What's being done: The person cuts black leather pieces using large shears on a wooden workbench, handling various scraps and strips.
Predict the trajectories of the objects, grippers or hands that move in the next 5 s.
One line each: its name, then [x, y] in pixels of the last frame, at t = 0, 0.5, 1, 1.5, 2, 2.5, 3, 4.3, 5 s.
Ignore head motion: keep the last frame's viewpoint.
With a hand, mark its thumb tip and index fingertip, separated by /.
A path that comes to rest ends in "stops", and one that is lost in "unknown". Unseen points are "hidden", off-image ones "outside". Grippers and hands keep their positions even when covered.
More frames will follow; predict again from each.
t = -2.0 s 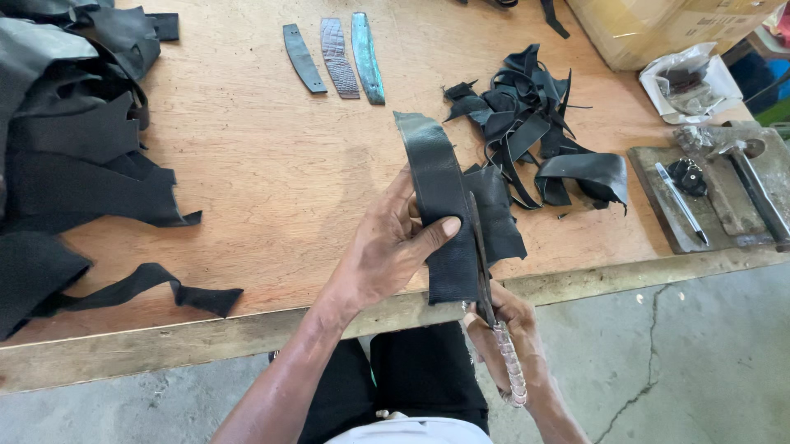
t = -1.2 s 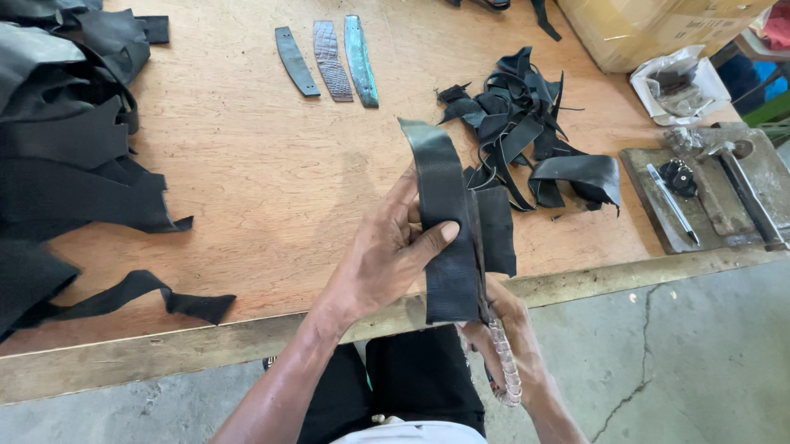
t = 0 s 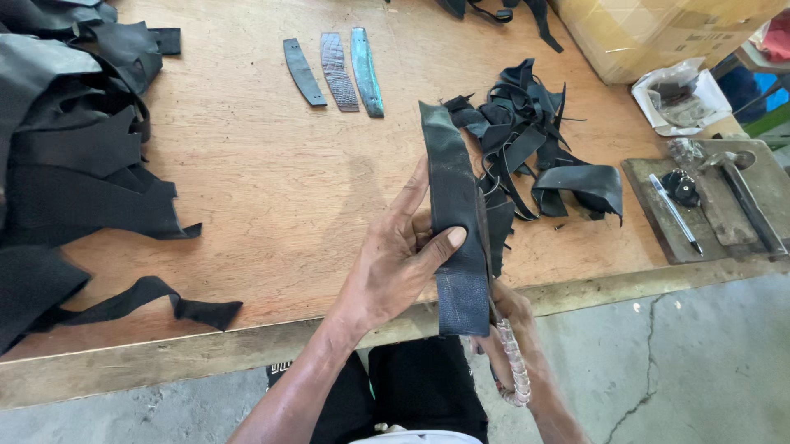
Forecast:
large shears with wrapped handle: [494, 311] [493, 310] [483, 311] [489, 304] [488, 304] [485, 301] [478, 291] stops
black leather strip: [456, 224] [456, 226] [449, 241] [461, 240] [458, 240] [458, 237] [443, 232] [449, 246] [450, 244]
left hand: [460, 237]/[427, 152] [463, 237]/[427, 151] [449, 228]/[407, 146] [464, 252]/[462, 189] [464, 253]/[462, 190] [456, 251]/[453, 198] [446, 252]/[446, 201] [460, 251]/[446, 197] [459, 251]/[445, 196]
right hand: [461, 311]/[466, 283] [458, 314]/[467, 280] [461, 322]/[452, 292] [454, 305]/[453, 281] [456, 306]/[452, 298] stops

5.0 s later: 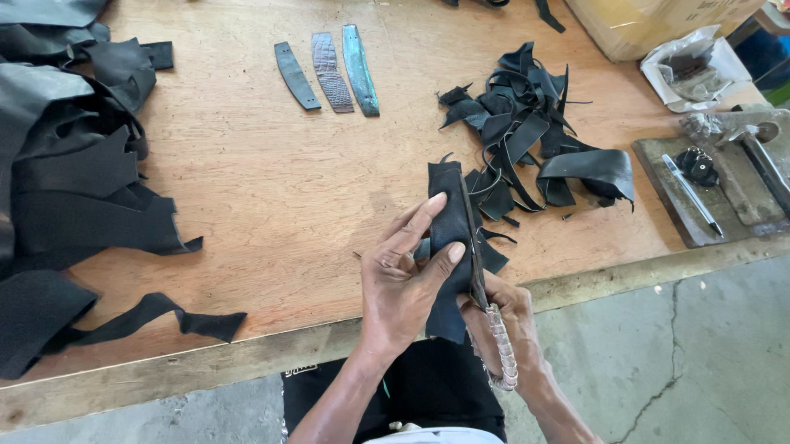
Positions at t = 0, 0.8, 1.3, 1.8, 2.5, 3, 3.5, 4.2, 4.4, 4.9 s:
large shears with wrapped handle: [481, 290] [492, 271] [487, 325] [484, 323] [484, 319] [535, 242] [568, 199] [559, 123] [547, 98] [504, 92]
black leather strip: [449, 244] [439, 243] [368, 290] [362, 296] [360, 295] [443, 287] [438, 276] [474, 262] [477, 240] [465, 245]
left hand: [460, 251]/[442, 196] [448, 243]/[441, 206] [415, 276]/[433, 264] [416, 284]/[435, 271] [414, 280]/[433, 268] [461, 262]/[474, 188] [364, 287]/[366, 266] [436, 343]/[462, 299] [452, 327]/[477, 261] [468, 279]/[472, 226]
right hand: [459, 296]/[458, 300] [472, 289]/[471, 295] [473, 351]/[497, 346] [471, 346]/[488, 343] [478, 343]/[479, 321] [462, 319]/[478, 290] [500, 253]/[513, 243] [493, 169]/[519, 157] [486, 141]/[512, 130] [457, 134]/[486, 128]

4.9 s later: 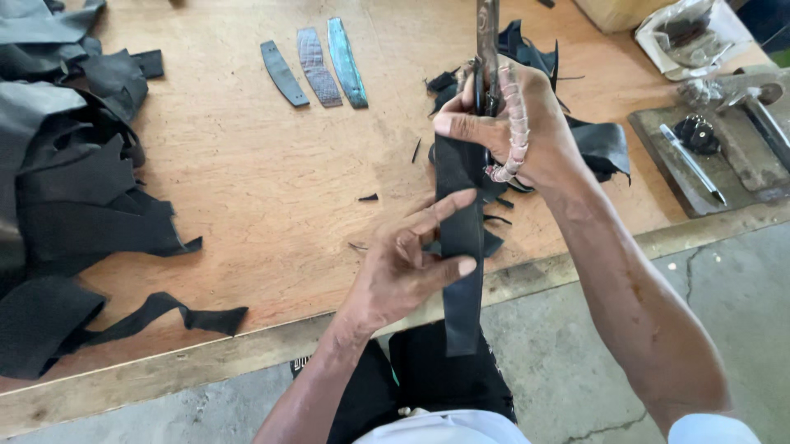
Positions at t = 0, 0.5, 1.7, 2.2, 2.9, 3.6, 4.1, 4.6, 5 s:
large shears with wrapped handle: [489, 68] [495, 288] [493, 280] [492, 261] [484, 269] [487, 255] [489, 226] [489, 176] [510, 221]
black leather strip: [460, 228] [431, 195] [438, 201] [447, 203] [438, 207] [448, 216] [454, 213] [324, 168] outside
left hand: [466, 262]/[466, 209] [446, 206]/[424, 148] [452, 215]/[434, 164] [463, 227]/[447, 166] [449, 218]/[437, 162] [460, 232]/[452, 172] [472, 221]/[470, 152] [340, 143]/[340, 109] outside
right hand: [444, 116]/[474, 107] [478, 308]/[483, 305] [487, 297]/[488, 309] [478, 279]/[476, 280] [473, 285]/[473, 293] [472, 272]/[469, 278] [476, 242]/[470, 256] [473, 207]/[477, 220] [518, 203]/[516, 226]

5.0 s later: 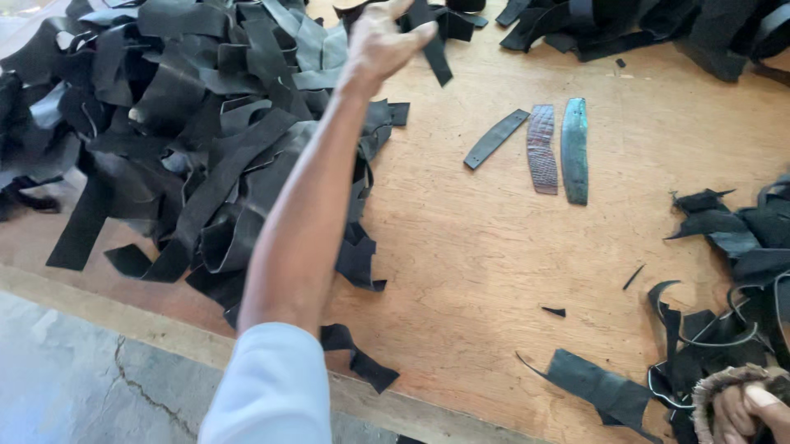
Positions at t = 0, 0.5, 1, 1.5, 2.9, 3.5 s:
large shears with wrapped handle: [747, 401] [774, 355] outside outside outside outside
black leather strip: [431, 39] [413, 69] [413, 69] [413, 69] hidden hidden
long curved black leather piece with wide end: hidden [326, 148] [576, 295] [579, 409] [553, 409] [600, 427]
left hand: [438, 26]/outside [329, 171]/[300, 133] [571, 300]/[595, 253] [652, 430]/[662, 405] [663, 406]/[658, 394] [711, 404]/[717, 379]
right hand: [772, 385]/[755, 413] [726, 371]/[709, 388] [734, 414]/[722, 401] outside outside outside

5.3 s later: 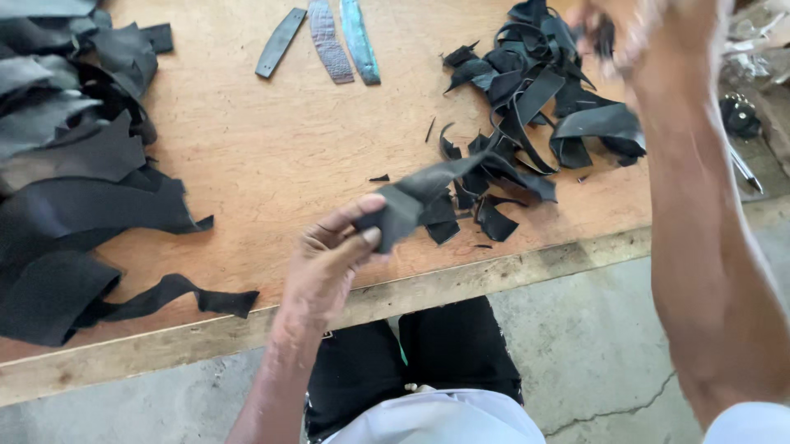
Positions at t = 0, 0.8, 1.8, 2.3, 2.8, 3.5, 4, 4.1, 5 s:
large shears with wrapped handle: [611, 27] [564, 101] [492, 103] [599, 183] [514, 335] [517, 342] [514, 337] stops
long curved black leather piece with wide end: [438, 179] [427, 37] [338, 163] [407, 169] [413, 189] [420, 202] stops
left hand: [376, 235]/[376, 205] [363, 7]/outside [349, 204]/[280, 102] [414, 232]/[373, 137] [435, 250]/[387, 172] [452, 266]/[409, 198] [457, 260]/[404, 198] stops
right hand: [593, 11]/[593, 19] [524, 131]/[527, 132] [463, 144]/[473, 135] [562, 205]/[564, 211] [505, 361]/[505, 350] [502, 362]/[511, 358] [500, 356]/[514, 355] [502, 354]/[513, 355] [505, 354]/[507, 360]

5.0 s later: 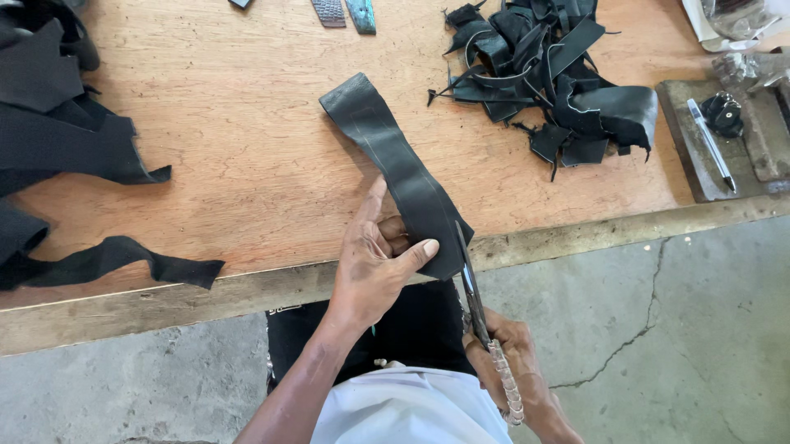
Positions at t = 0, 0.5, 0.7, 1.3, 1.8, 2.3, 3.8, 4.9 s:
large shears with wrapped handle: [479, 321] [475, 315] [477, 316] [477, 321] [470, 316] [472, 315] [460, 306] [466, 294]
long curved black leather piece with wide end: [401, 173] [406, 181] [408, 181] [409, 189] [410, 193] [412, 197] [413, 206] [423, 218]
left hand: [436, 241]/[391, 167] [440, 246]/[402, 176] [442, 246]/[402, 177] [439, 243]/[413, 184] [441, 245]/[417, 188] [442, 250]/[421, 193] [424, 224]/[409, 179] [437, 248]/[424, 203]
right hand: [468, 338]/[469, 344] [460, 330]/[471, 334] [467, 334]/[469, 333] [466, 342]/[468, 345] [456, 330]/[462, 333] [466, 332]/[467, 333] [449, 325]/[454, 332] [452, 312]/[448, 307]

